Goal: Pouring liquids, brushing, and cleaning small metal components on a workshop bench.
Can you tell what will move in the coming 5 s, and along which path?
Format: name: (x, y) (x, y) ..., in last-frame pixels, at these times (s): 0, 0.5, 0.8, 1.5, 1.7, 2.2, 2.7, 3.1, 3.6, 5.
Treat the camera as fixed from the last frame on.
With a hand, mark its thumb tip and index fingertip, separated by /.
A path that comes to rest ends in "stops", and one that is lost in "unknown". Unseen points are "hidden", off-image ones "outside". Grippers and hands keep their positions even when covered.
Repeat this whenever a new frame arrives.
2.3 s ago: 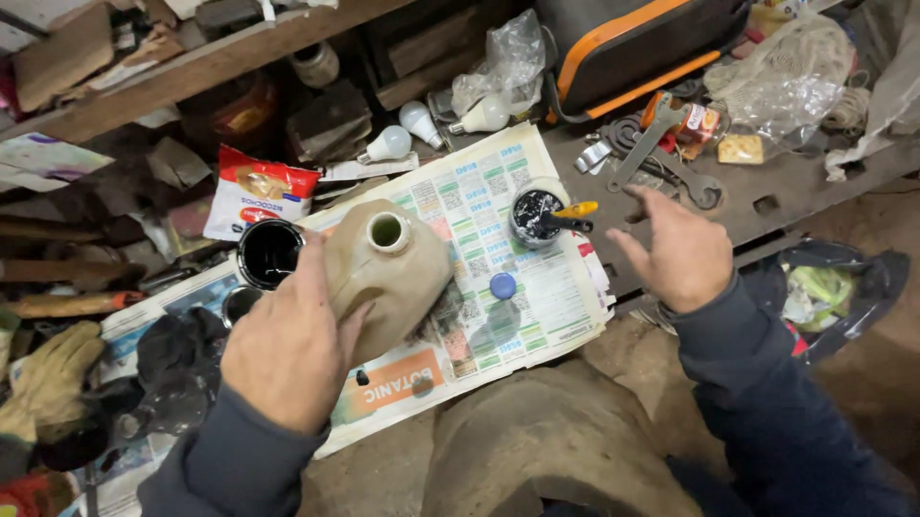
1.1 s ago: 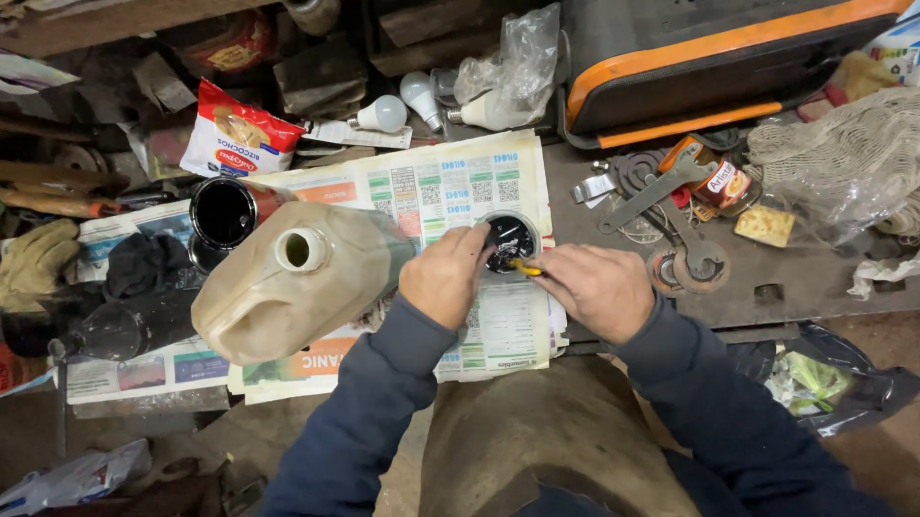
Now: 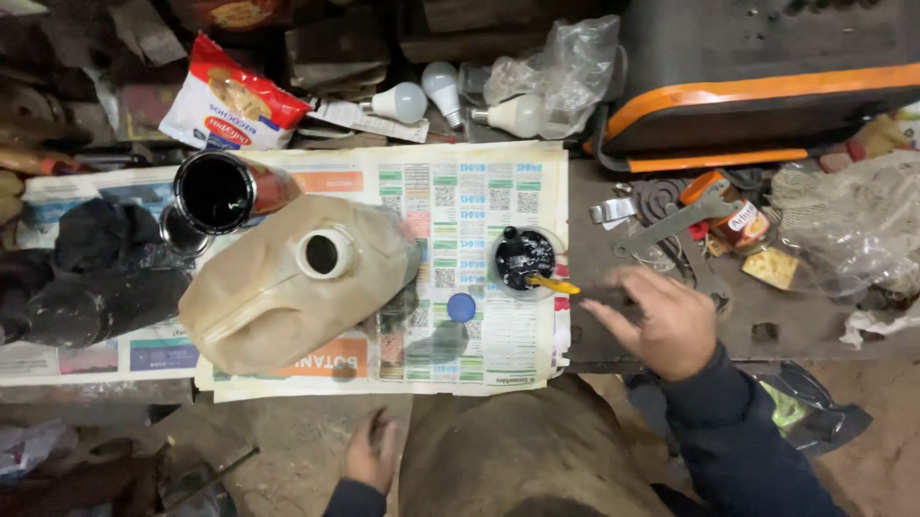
beige plastic jug: (299, 284) (299, 284) (299, 284) (309, 293) (307, 296) (309, 297) (329, 306) (361, 314) (378, 459) outside
blue screw cap: (460, 307) (453, 316) (447, 330) (326, 253) (333, 264) (329, 271) (362, 291) (402, 306) (414, 442) outside
left hand: (392, 427)/(377, 412) (349, 441)/(319, 405) (229, 411)/(178, 384) (274, 322)/(231, 282) (270, 327)/(222, 289) (273, 335)/(231, 295) (285, 364)/(249, 333) (338, 372)/(310, 347) outside outside
right hand: (585, 310)/(606, 281) (465, 343)/(452, 306) (456, 344)/(442, 306) (330, 286)/(340, 248) (328, 291)/(335, 248) (315, 301)/(349, 259) (358, 327)/(364, 257) (401, 334)/(424, 296) (423, 475)/(417, 437) outside

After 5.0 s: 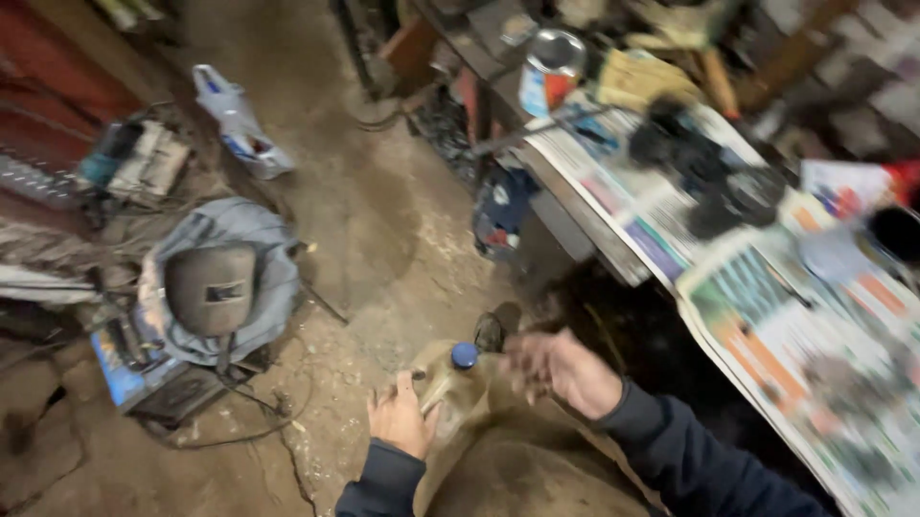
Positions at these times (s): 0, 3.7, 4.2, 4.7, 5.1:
right hand: (567, 334)/(509, 345) (239, 189)/(258, 197) (339, 164)/(350, 173) (319, 224)/(324, 240) (311, 287)/(309, 302)

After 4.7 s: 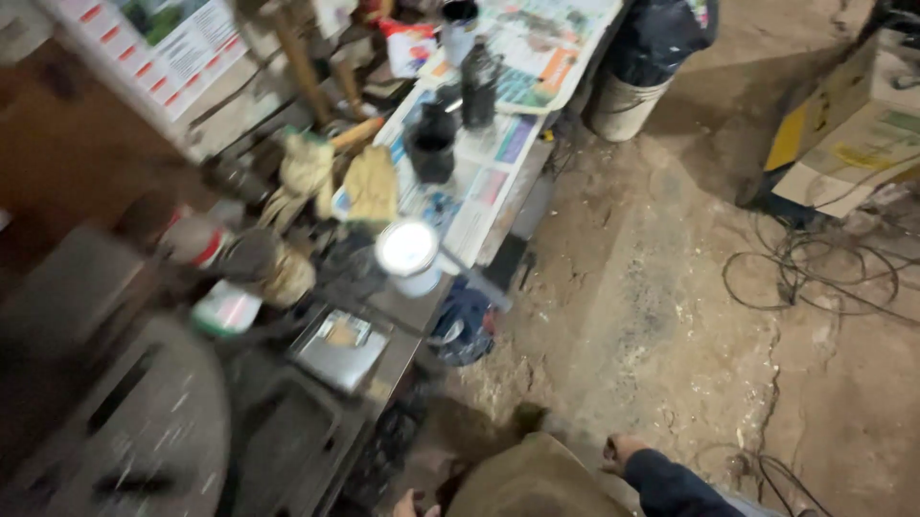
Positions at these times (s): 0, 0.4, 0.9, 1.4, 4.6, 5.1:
dusty dark gray jug: hidden hidden hidden hidden (675, 14) outside
left hand: (445, 497)/(425, 487) (552, 396)/(538, 384) (584, 270)/(561, 263) (659, 112)/(642, 106) unknown
right hand: (599, 470)/(608, 453) (670, 420)/(684, 414) (735, 230)/(742, 220) (761, 260)/(763, 266) (680, 8)/(685, 11) outside

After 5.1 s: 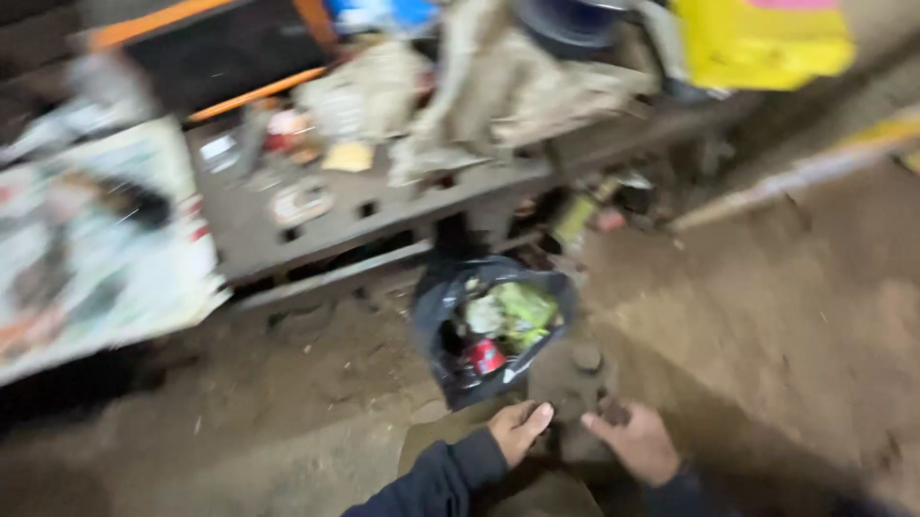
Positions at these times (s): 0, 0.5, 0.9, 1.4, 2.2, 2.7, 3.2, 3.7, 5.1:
dusty dark gray jug: (572, 395) (311, 467) outside outside outside outside outside outside outside
dusty brown screw cap: (586, 359) (309, 431) (166, 460) outside outside hidden hidden hidden hidden
left hand: (544, 409)/(549, 416) (333, 468)/(336, 456) outside outside outside outside outside outside outside
right hand: (588, 420)/(601, 418) (322, 483)/(318, 447) outside/(137, 490) outside outside outside outside outside outside

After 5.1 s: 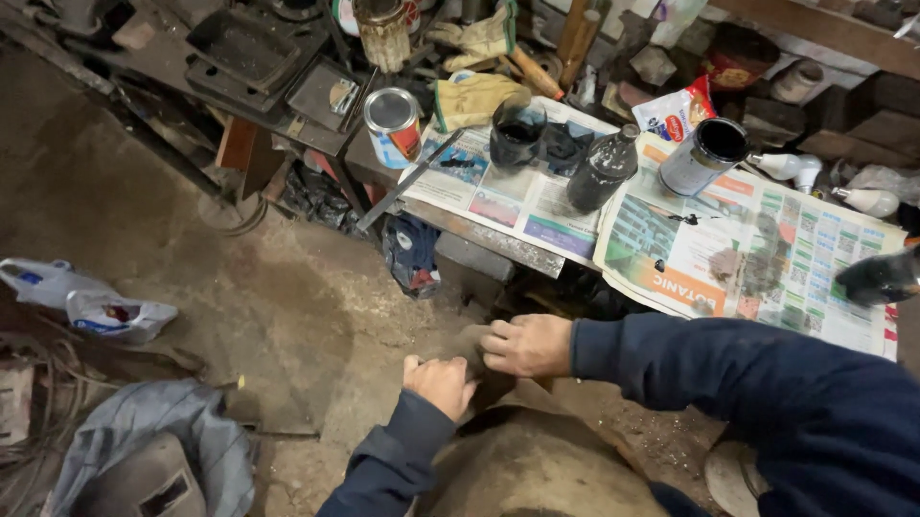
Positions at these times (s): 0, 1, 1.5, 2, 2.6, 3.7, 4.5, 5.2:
dusty dark gray jug: (471, 371) (373, 330) (377, 320) (359, 327) (354, 341) (357, 345) stops
black-stained cut plastic bottle cup: (516, 135) (508, 139) (484, 195) (439, 311) (417, 330) (405, 327) (397, 324) (386, 323)
left hand: (474, 383)/(459, 380) (388, 359)/(356, 338) (377, 329)/(358, 300) (361, 342)/(353, 313) (356, 354)/(351, 325) (362, 359)/(356, 331) (363, 360)/(356, 332) (365, 359)/(353, 340)
right hand: (509, 364)/(497, 353) (492, 169)/(530, 131) (484, 231)/(506, 169) (467, 349)/(456, 284) (450, 364)/(439, 304) (436, 355)/(430, 303) (431, 351)/(424, 306) (418, 353)/(414, 304)

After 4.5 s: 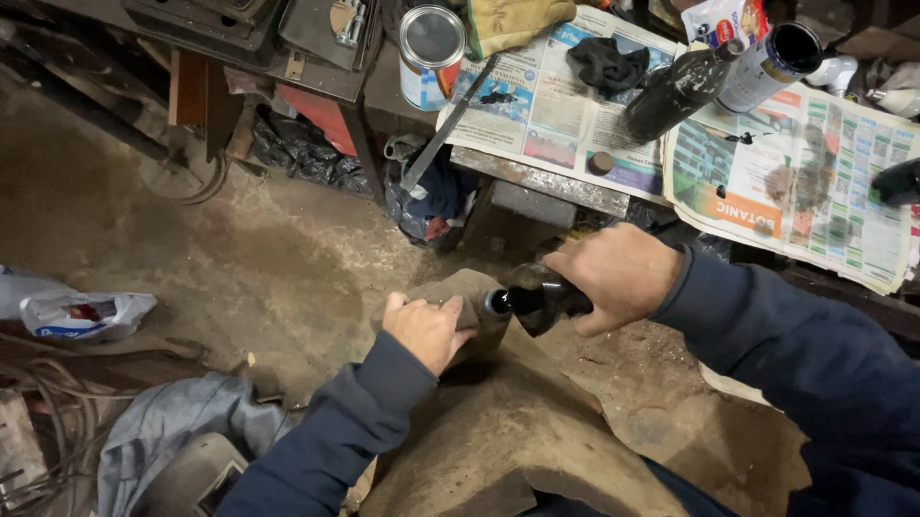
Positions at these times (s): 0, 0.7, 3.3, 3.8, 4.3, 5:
dusty dark gray jug: (463, 316) (464, 315) hidden hidden (634, 368) (628, 373)
black-stained cut plastic bottle cup: (548, 297) (537, 297) (916, 411) (833, 365) hidden hidden
right hand: (581, 319)/(558, 270) (567, 324)/(549, 269) outside (824, 365)/(827, 388) (846, 406)/(838, 413) (765, 313)/(766, 284)

